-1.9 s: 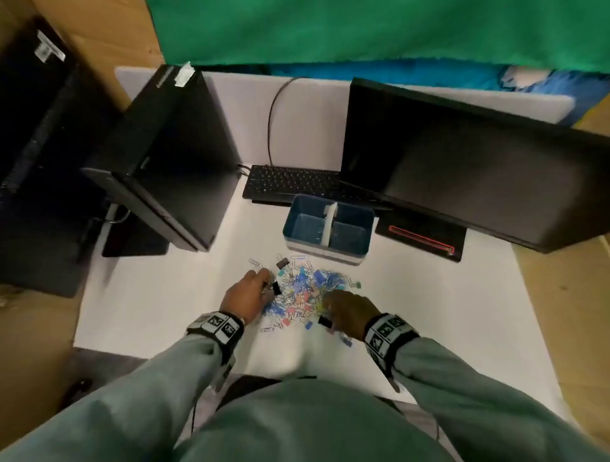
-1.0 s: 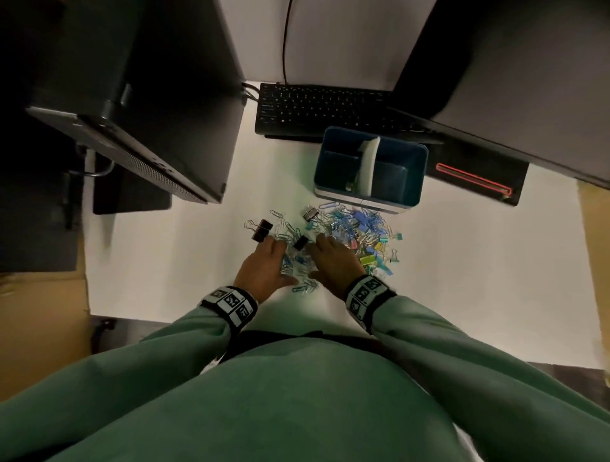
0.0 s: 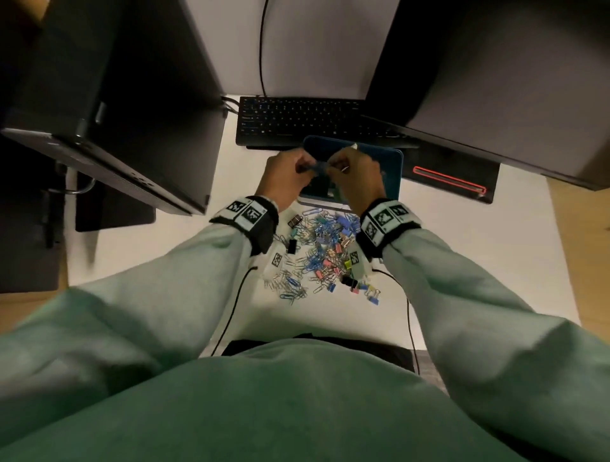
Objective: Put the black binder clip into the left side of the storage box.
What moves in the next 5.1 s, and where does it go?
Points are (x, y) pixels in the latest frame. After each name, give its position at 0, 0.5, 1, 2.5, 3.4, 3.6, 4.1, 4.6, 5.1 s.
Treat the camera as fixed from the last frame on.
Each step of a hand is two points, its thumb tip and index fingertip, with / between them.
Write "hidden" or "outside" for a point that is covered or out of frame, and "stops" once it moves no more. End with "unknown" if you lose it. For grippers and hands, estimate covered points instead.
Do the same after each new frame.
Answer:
small black binder clip: (292, 246) (291, 245) (251, 201) (236, 214) stops
small black binder clip: (295, 220) (295, 220) (295, 220) (295, 220) (293, 227) (277, 225) (261, 222) (259, 221) (255, 224)
pile of assorted colored clips: (324, 250) (343, 236) (338, 237) (338, 237) (337, 239) (335, 238) (338, 246) stops
left hand: (312, 175)/(317, 167) (299, 257)/(291, 236) (263, 206)/(247, 201) (284, 258)/(284, 252) (292, 237)/(299, 225) (274, 235)/(282, 221) (258, 232)/(263, 215) (259, 228)/(263, 210) (258, 231)/(260, 225)
right hand: (328, 169)/(330, 164) (322, 260)/(318, 249) (280, 270)/(275, 241) (323, 247)/(321, 244) (337, 250)/(333, 242) (332, 244)/(328, 232) (307, 263)/(292, 242) (308, 262)/(289, 236) (305, 259)/(283, 232)

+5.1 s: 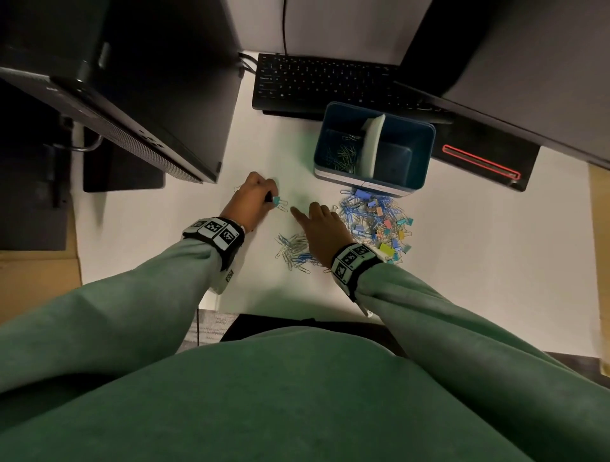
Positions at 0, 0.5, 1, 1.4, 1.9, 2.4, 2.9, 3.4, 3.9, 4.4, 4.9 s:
pile of assorted colored clips: (376, 223) (376, 223) (376, 223) (376, 223) (376, 223) (376, 223) (376, 223) (376, 223) (389, 222) (391, 228) (391, 228)
left hand: (272, 204)/(273, 198) (286, 251)/(280, 208) (296, 247)/(296, 241) (310, 214)/(312, 209) (319, 201)/(318, 183) (308, 249)/(308, 244) (311, 233)/(312, 228) (324, 168)/(323, 161) (332, 228)/(331, 221) (306, 215)/(306, 214) (295, 269)/(298, 224)
right hand: (318, 237)/(297, 207) (328, 234)/(324, 208) (326, 246)/(320, 242) (345, 207)/(345, 202) (347, 183)/(350, 171) (334, 248)/(333, 238) (352, 224)/(350, 221) (351, 166)/(354, 154) (368, 252)/(368, 240) (339, 253)/(330, 237) (339, 267)/(338, 229)

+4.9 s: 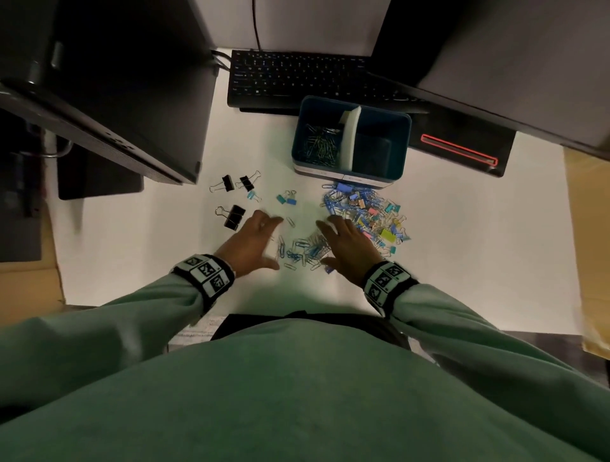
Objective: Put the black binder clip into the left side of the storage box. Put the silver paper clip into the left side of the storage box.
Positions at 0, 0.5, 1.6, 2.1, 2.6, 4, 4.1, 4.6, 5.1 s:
small blue binder clip: hidden hidden hidden (309, 206) (299, 189) stops
left hand: (280, 266)/(281, 220) (295, 242)/(289, 236) (298, 249)/(299, 208) (300, 257)/(300, 248) (293, 245)/(292, 243) (303, 251)/(303, 215) (299, 264)/(308, 210) (306, 245)/(302, 241) (322, 151)/(316, 145)
right hand: (324, 262)/(321, 223) (328, 237)/(327, 236) (327, 267)/(328, 254) (309, 217)/(312, 204) (312, 261)/(317, 241) (317, 257)/(323, 233) (315, 278)/(323, 236) (328, 246)/(326, 247) (337, 140)/(334, 138)

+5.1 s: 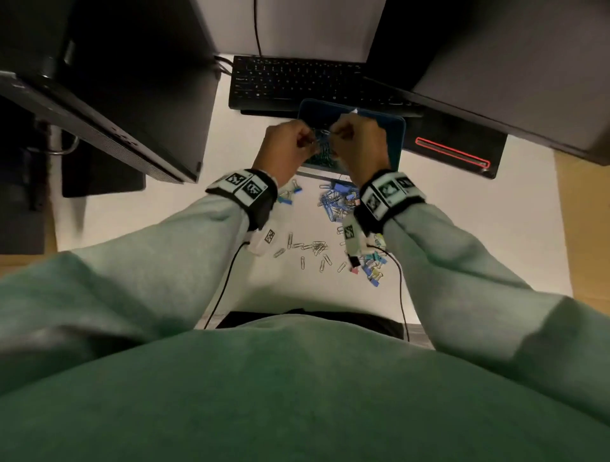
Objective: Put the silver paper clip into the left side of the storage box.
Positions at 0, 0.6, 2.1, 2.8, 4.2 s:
left hand: (319, 150)/(314, 145) (285, 247)/(286, 240) (299, 235)/(304, 223) (285, 232)/(287, 233) (305, 148)/(307, 146)
right hand: (334, 139)/(331, 138) (327, 262)/(319, 240) (323, 256)/(332, 236) (340, 232)/(342, 230) (331, 136)/(327, 138)

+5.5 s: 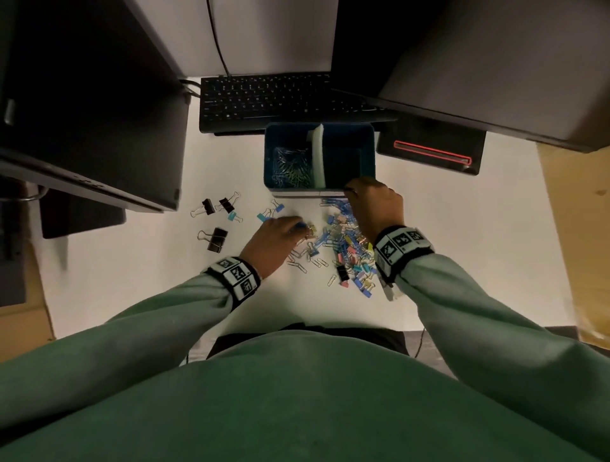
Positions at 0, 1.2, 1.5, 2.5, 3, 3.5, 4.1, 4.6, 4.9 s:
large blue binder clip: (300, 227) (299, 222) (299, 222) (299, 222) (299, 222) (299, 222) (257, 220) (239, 211) (224, 215)
pile of assorted colored clips: (348, 243) (348, 243) (348, 243) (368, 232) (365, 234) (353, 236) stops
left hand: (288, 247)/(305, 235) (307, 175)/(308, 169) (283, 156)/(283, 137) (269, 206)/(266, 208) (290, 267)/(286, 222) (293, 234)/(290, 232) (251, 215)/(252, 208) (246, 220)/(240, 210) (224, 221)/(219, 212)
right hand: (352, 191)/(349, 192) (346, 179)/(344, 176) (303, 152)/(302, 144) (323, 240)/(319, 232) (320, 233)/(318, 210) (324, 219)/(323, 217) (291, 231)/(290, 217) (283, 237)/(281, 229) (269, 258)/(251, 238)

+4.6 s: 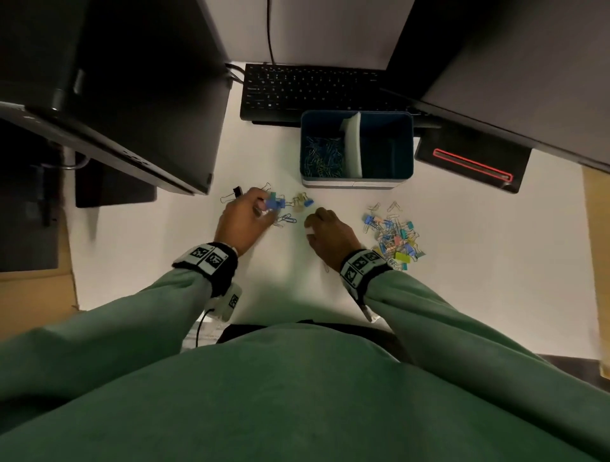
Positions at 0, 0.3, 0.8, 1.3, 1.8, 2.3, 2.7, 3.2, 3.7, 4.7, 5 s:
large blue binder clip: (271, 203) (255, 205) (263, 210) (263, 210) (263, 210) (266, 212) (268, 214) (266, 214) stops
pile of assorted colored clips: (394, 238) (394, 238) (394, 238) (394, 238) (394, 238) (394, 238) (394, 238) (394, 238) (399, 247) (387, 268) (387, 268)
left hand: (277, 213)/(272, 202) (255, 211)/(250, 201) (294, 248)/(293, 216) (308, 262)/(313, 231) (307, 240)/(302, 239) (326, 152)/(327, 151) (271, 222)/(267, 211) (264, 214)/(266, 200) (325, 259)/(326, 237) (327, 165)/(328, 159) (326, 229)/(326, 218)
right hand: (311, 233)/(308, 225) (294, 253)/(278, 231) (341, 258)/(343, 242) (344, 238)/(349, 219) (332, 248)/(331, 246) (338, 151)/(341, 146) (317, 262)/(314, 227) (342, 252)/(341, 229) (359, 268)/(366, 245) (350, 162)/(347, 158) (358, 245)/(367, 231)

